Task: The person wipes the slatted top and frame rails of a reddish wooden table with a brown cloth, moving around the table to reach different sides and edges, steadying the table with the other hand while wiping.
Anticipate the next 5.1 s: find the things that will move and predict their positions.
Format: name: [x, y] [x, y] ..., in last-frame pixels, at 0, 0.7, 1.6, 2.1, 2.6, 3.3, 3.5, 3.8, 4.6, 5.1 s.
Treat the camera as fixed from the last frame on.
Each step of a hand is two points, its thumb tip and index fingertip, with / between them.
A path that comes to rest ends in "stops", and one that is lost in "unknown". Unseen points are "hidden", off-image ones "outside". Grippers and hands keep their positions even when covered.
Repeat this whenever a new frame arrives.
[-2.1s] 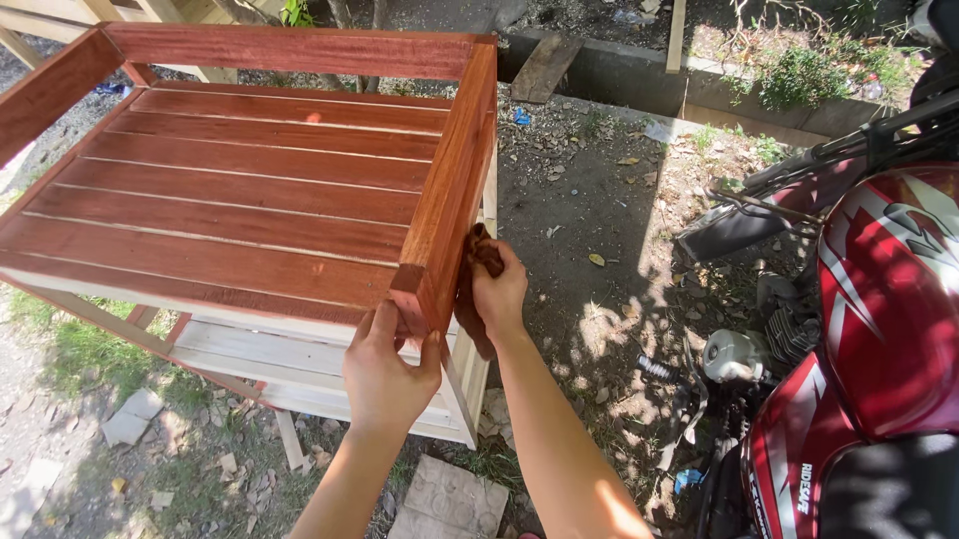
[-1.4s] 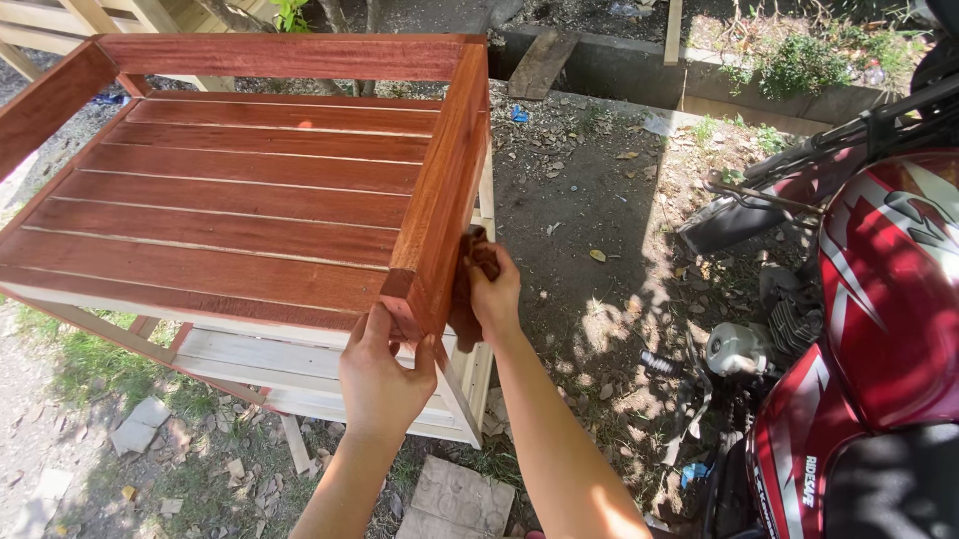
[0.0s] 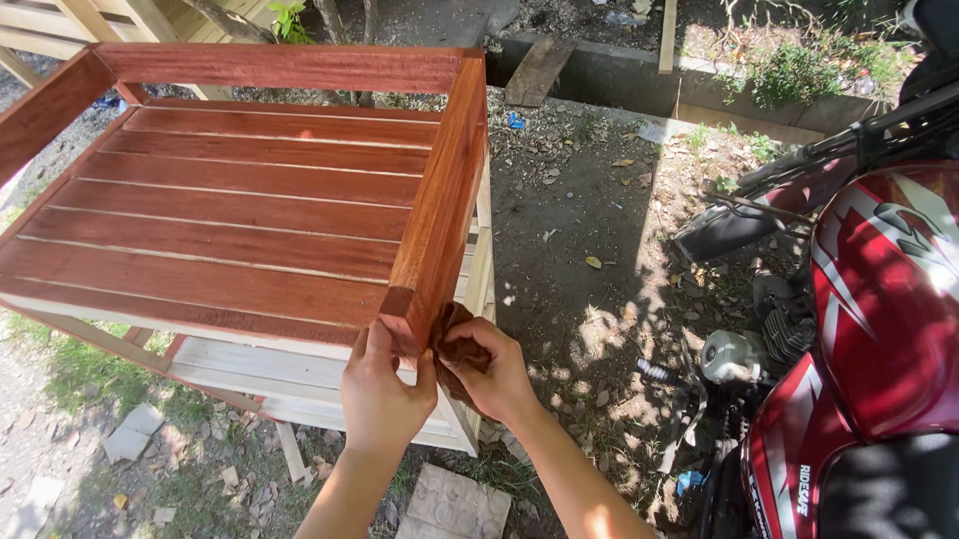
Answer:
brown cloth: [458, 344] [476, 222] [440, 268] [470, 178] [466, 203] [499, 263] [503, 273] [510, 276] [522, 268] [465, 252]
left hand: [425, 349]/[407, 337] [480, 370]/[451, 355] [432, 326]/[427, 292] [448, 321]/[448, 292] [446, 304]/[442, 273] [463, 303]/[451, 262] [471, 306]/[460, 260] [474, 312]/[461, 269] [468, 306]/[452, 268] [464, 292]/[464, 286]
right hand: [445, 356]/[451, 341] [465, 202]/[481, 178] [429, 276]/[439, 250] [464, 162]/[472, 145] [462, 186]/[466, 168] [492, 214]/[491, 204] [492, 219]/[493, 202] [497, 224]/[497, 211] [519, 219]/[518, 211] [448, 258]/[455, 240]

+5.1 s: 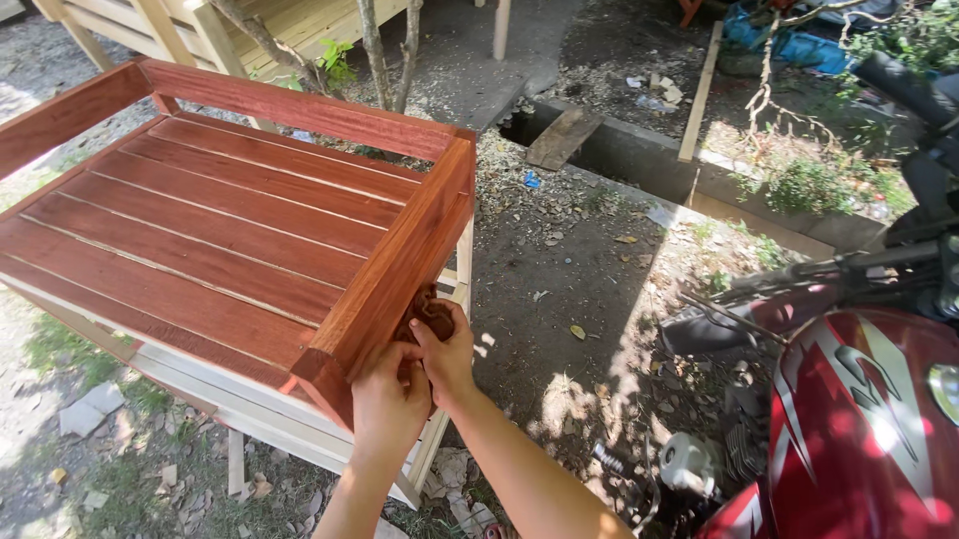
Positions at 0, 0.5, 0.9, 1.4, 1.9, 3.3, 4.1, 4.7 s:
brown cloth: [432, 317] [453, 277] [433, 319] [433, 336] [471, 230] [473, 220] [469, 239] [425, 317]
left hand: [414, 363]/[415, 356] [397, 367]/[399, 356] [415, 360]/[416, 349] [409, 351]/[403, 319] [421, 342]/[415, 309] [427, 333]/[431, 310] [425, 349]/[426, 322] [385, 412]/[389, 383]
right hand: [414, 321]/[425, 304] [452, 259]/[460, 244] [431, 305]/[438, 291] [429, 317]/[429, 301] [470, 211]/[476, 199] [472, 206]/[472, 196] [470, 220]/[474, 206] [416, 312]/[419, 289]

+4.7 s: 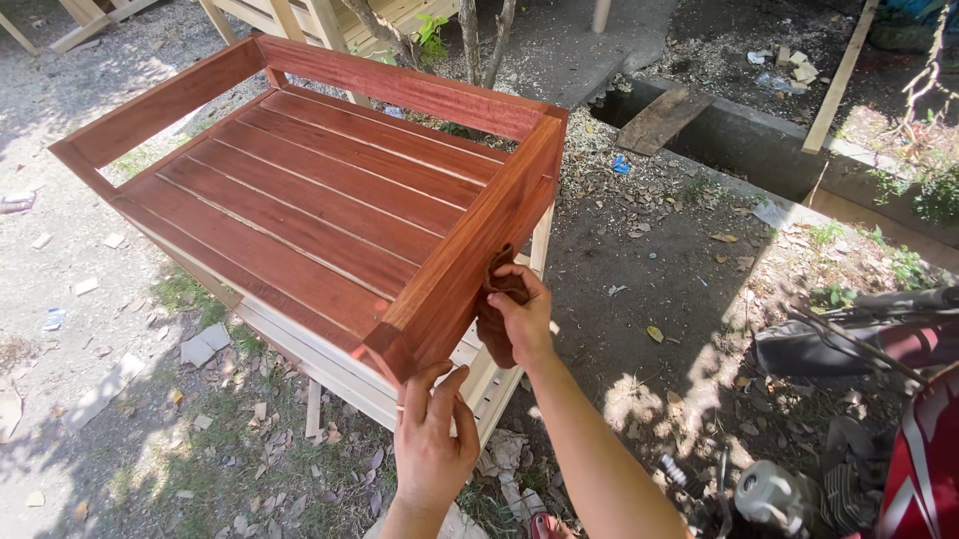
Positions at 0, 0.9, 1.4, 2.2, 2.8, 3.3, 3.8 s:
brown cloth: [499, 304] [477, 382] [452, 322] [523, 272] [443, 368] [409, 336] [464, 334]
left hand: [453, 398]/[460, 370] [370, 412]/[358, 377] [373, 386]/[360, 353] [369, 386]/[353, 351] [367, 394]/[356, 360] [346, 363]/[345, 341] [351, 351]/[347, 326]
right hand: [490, 297]/[496, 274] [471, 372]/[476, 344] [438, 347]/[437, 326] [521, 242]/[542, 211] [430, 380]/[443, 347] [402, 364]/[416, 331] [465, 344]/[465, 309]

